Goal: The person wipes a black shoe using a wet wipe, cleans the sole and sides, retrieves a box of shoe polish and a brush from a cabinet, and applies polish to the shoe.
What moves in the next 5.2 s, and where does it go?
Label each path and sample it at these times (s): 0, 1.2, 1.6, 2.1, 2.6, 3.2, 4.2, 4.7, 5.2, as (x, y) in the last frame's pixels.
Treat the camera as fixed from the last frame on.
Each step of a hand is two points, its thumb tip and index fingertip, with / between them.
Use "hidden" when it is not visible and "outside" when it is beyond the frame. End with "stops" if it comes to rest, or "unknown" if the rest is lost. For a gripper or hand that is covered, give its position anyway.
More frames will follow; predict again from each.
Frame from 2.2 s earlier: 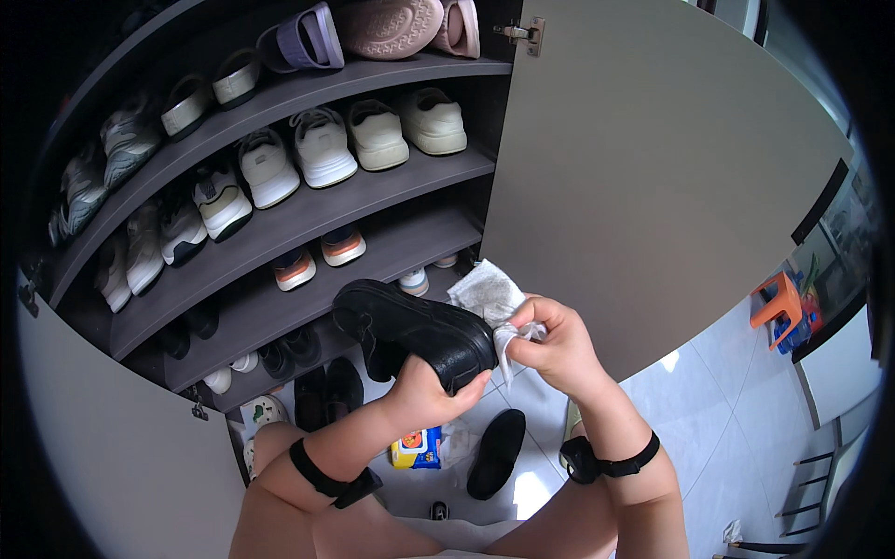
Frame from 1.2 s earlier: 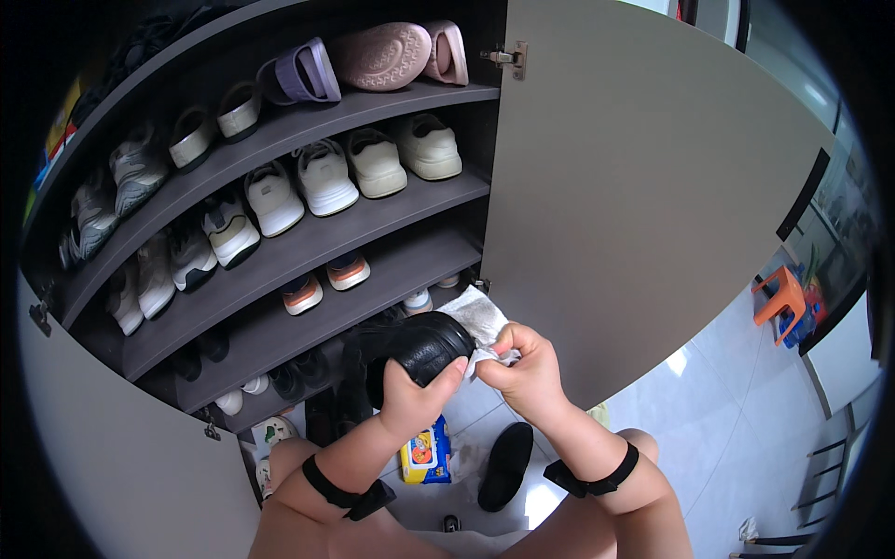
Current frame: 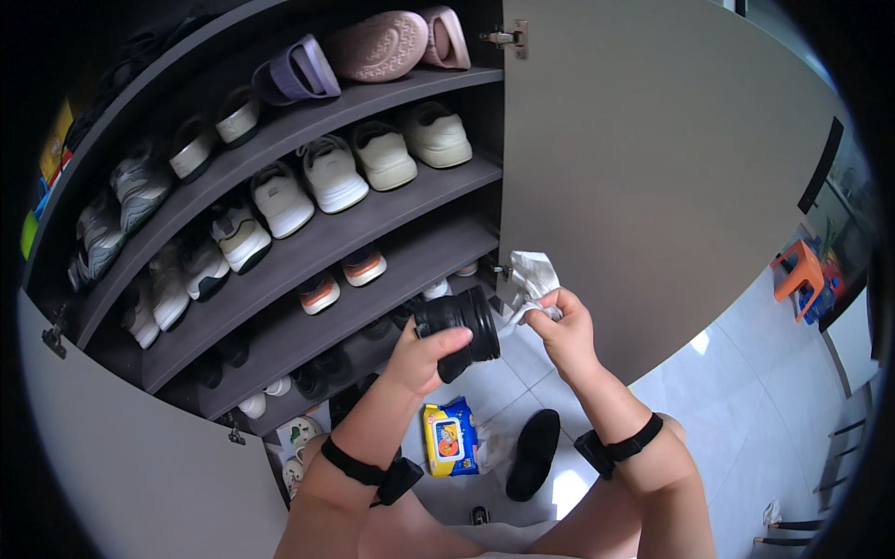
black leather loafer: (456, 331) (469, 295) (455, 289) (441, 304) (449, 316) (479, 312) (466, 230) (458, 219) (458, 219)
white wet wipe: (531, 286) (540, 289) (534, 292) (525, 296) (546, 300) (553, 287) (546, 263) (559, 289) (567, 336)
left hand: (469, 332)/(473, 301) (513, 369)/(522, 351) (508, 368)/(527, 347) (516, 358)/(535, 334) (514, 355)/(516, 341) (509, 352)/(507, 334) (461, 242)/(460, 224) (508, 350)/(508, 344) (526, 486)/(522, 480)
right hand: (527, 314)/(539, 311) (546, 333)/(542, 316) (537, 338)/(534, 320) (529, 339)/(537, 328) (543, 340)/(550, 332) (548, 327)/(551, 316) (544, 277)/(546, 278) (557, 315)/(563, 307) (569, 363)/(573, 352)

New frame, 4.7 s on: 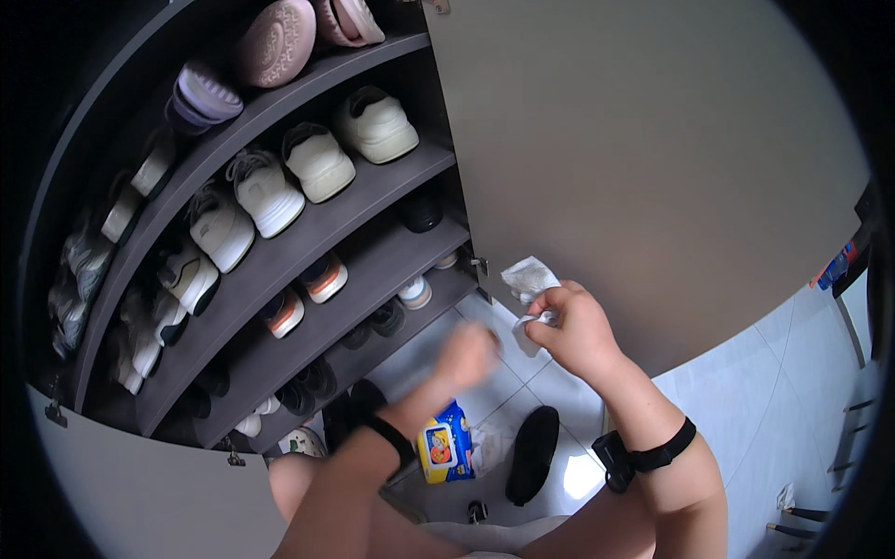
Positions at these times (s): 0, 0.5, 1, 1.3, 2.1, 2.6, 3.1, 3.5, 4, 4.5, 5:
black leather loafer: (533, 454) (533, 448) (529, 436) (485, 399) (421, 380) (406, 367) (409, 383) (408, 384) (401, 378) (383, 366) (353, 367)
white wet wipe: (530, 295) (541, 355) (584, 371) (572, 363) (474, 349) (465, 341) (461, 325) (455, 328) (452, 328) (459, 332) (466, 325)
left hand: (486, 355)/(486, 348) (525, 486)/(521, 480) (534, 437)/(532, 438) (475, 387)/(488, 385) (401, 375)/(402, 336) (417, 378)/(418, 345) (398, 376)/(404, 349) (391, 364)/(403, 342) (397, 363)/(399, 338) (428, 382)/(428, 362) (447, 412)/(446, 395)
right hand: (529, 328)/(536, 315) (544, 388)/(550, 372) (589, 396)/(593, 386) (580, 378)/(579, 369) (471, 397)/(474, 374) (466, 386)/(471, 368) (467, 362)/(467, 332) (448, 383)/(450, 362) (445, 378)/(451, 365) (454, 378)/(466, 368) (463, 379)/(472, 370)

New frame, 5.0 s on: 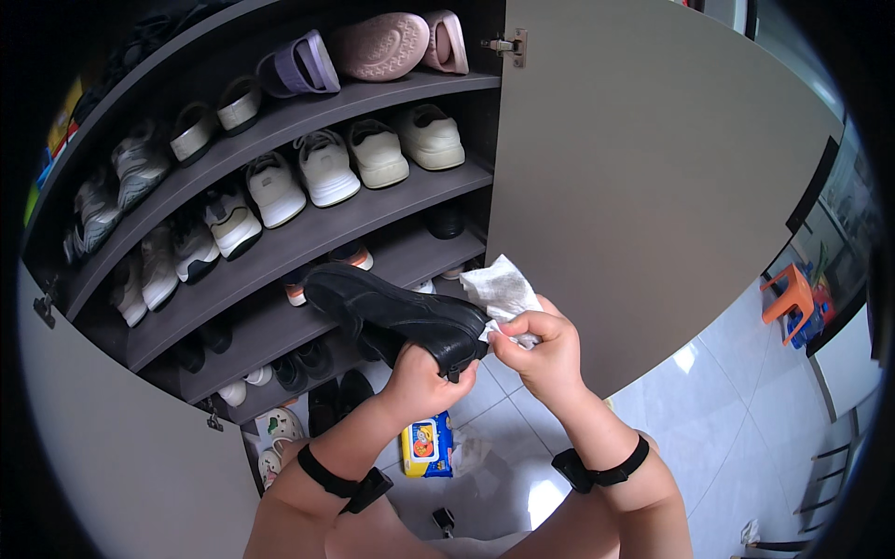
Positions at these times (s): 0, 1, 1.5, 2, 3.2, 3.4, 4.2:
white wet wipe: (503, 295) (502, 304) (504, 309) (505, 310) (495, 318) (491, 320) (511, 301)
left hand: (476, 364)/(479, 348) (466, 367)/(468, 349) (475, 385)/(486, 367) (475, 397)/(489, 378) (465, 404)/(485, 382) stops
right hand: (494, 337)/(501, 332) (494, 346)/(500, 339) (507, 352)/(514, 350) (508, 352)/(514, 349) (500, 359)/(506, 354) (497, 361)/(504, 356) (507, 340)/(511, 336)

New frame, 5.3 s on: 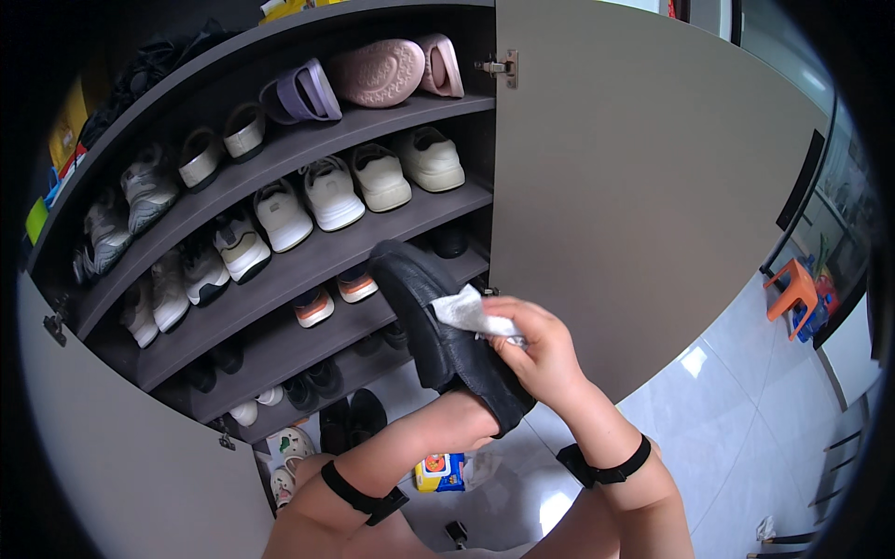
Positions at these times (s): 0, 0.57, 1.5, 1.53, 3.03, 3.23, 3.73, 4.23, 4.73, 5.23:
black leather loafer: (447, 340) (440, 325) (422, 358) (422, 359) (405, 350) (419, 356) (430, 356) (424, 353) (425, 356) (446, 351)
white wet wipe: (473, 314) (487, 371) (517, 330) (516, 329) (484, 392) (481, 366) (485, 361) (509, 378) (508, 375) (520, 383)
left hand: (489, 435)/(504, 422) (471, 427)/(490, 406) (425, 339)/(423, 317) (423, 339)/(422, 316) (361, 299)/(375, 288) (381, 305)/(401, 296) (393, 303)/(416, 293) (361, 298)/(376, 286) (356, 305)/(369, 293) (485, 346)/(476, 344)
right hand: (495, 342)/(488, 315) (525, 391)/(507, 374) (538, 345)/(550, 312) (538, 345)/(547, 314) (485, 376)/(484, 366) (483, 348)/(478, 331) (485, 346)/(485, 331) (505, 360)/(509, 350) (509, 360)/(511, 347) (519, 372)/(516, 358)

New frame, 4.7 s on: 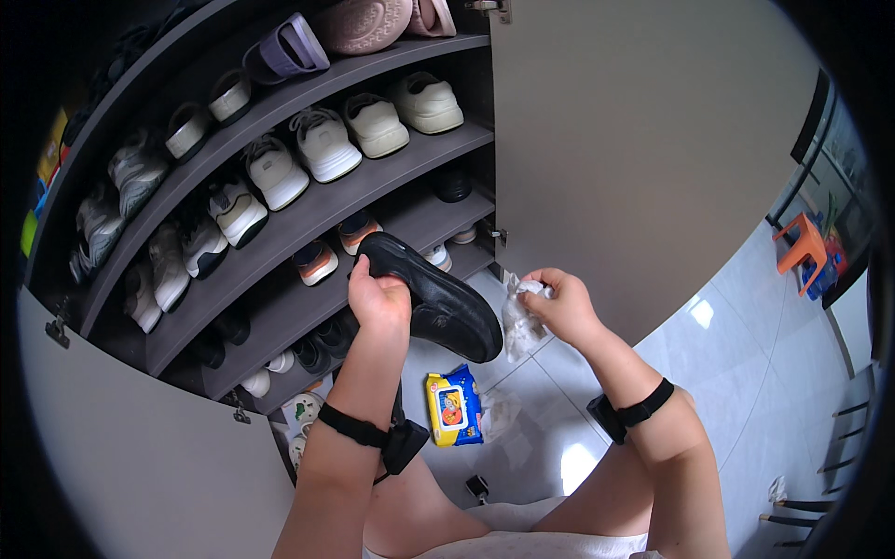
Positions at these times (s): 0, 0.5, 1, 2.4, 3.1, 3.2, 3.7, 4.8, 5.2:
black leather loafer: (435, 299) (456, 290) (463, 308) (479, 412) (489, 469) stops
white wet wipe: (523, 316) (536, 324) (540, 300) (529, 404) (500, 412) (495, 410) (499, 404) (511, 420) (512, 419)
left hand: (360, 254)/(373, 241) (498, 285)/(488, 284) (398, 291)/(439, 272) (424, 396)/(435, 400) (481, 400)/(490, 403) (480, 402)/(489, 399) (484, 416)/(490, 402) (480, 415)/(491, 400) (501, 417)/(502, 391)
right hand: (523, 299)/(525, 287) (534, 313)/(530, 298) (545, 282)/(543, 272) (546, 395)/(544, 396) (511, 434)/(507, 427) (507, 436)/(501, 427) (506, 434)/(517, 421) (564, 415)/(563, 408) (546, 423)/(538, 418)

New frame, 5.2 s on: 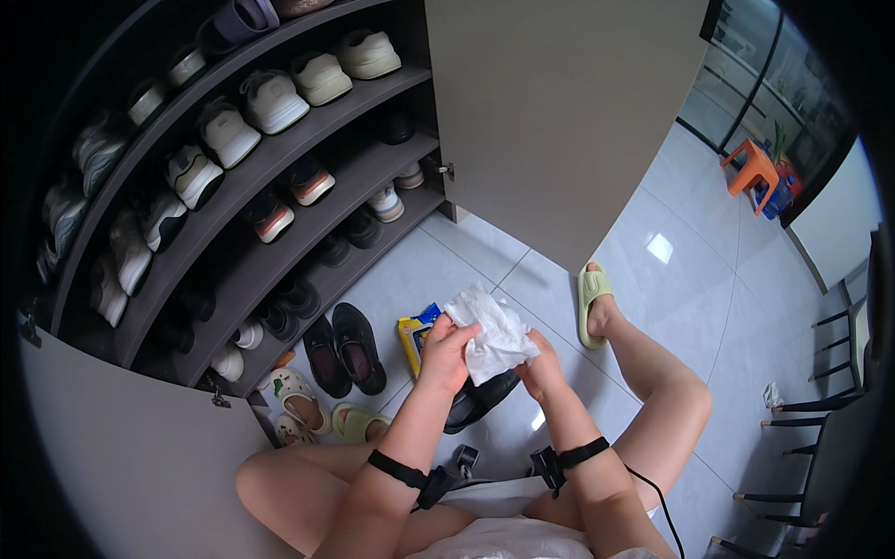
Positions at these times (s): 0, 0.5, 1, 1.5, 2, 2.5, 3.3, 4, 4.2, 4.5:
black leather loafer: (480, 397) (480, 397) (480, 397) (485, 381) (430, 348) (437, 357) stops
white wet wipe: (489, 334) (504, 337) (504, 342) (562, 350) (480, 325) (422, 299) (424, 336) (456, 331) (454, 287) (432, 326)
left hand: (478, 330)/(474, 305) (496, 354)/(485, 322) (487, 360)/(479, 340) (477, 396)/(473, 394) (415, 340)/(429, 343) (418, 348)/(426, 354) (418, 358)/(425, 364) stops
right hand: (524, 334)/(516, 332) (512, 338)/(508, 324) (530, 350)/(534, 341) (560, 357)/(564, 352) (496, 326)/(491, 313) (437, 308)/(426, 305) (435, 338)/(435, 344) (468, 340)/(455, 333) (468, 296)/(456, 291) (442, 338)/(430, 333)

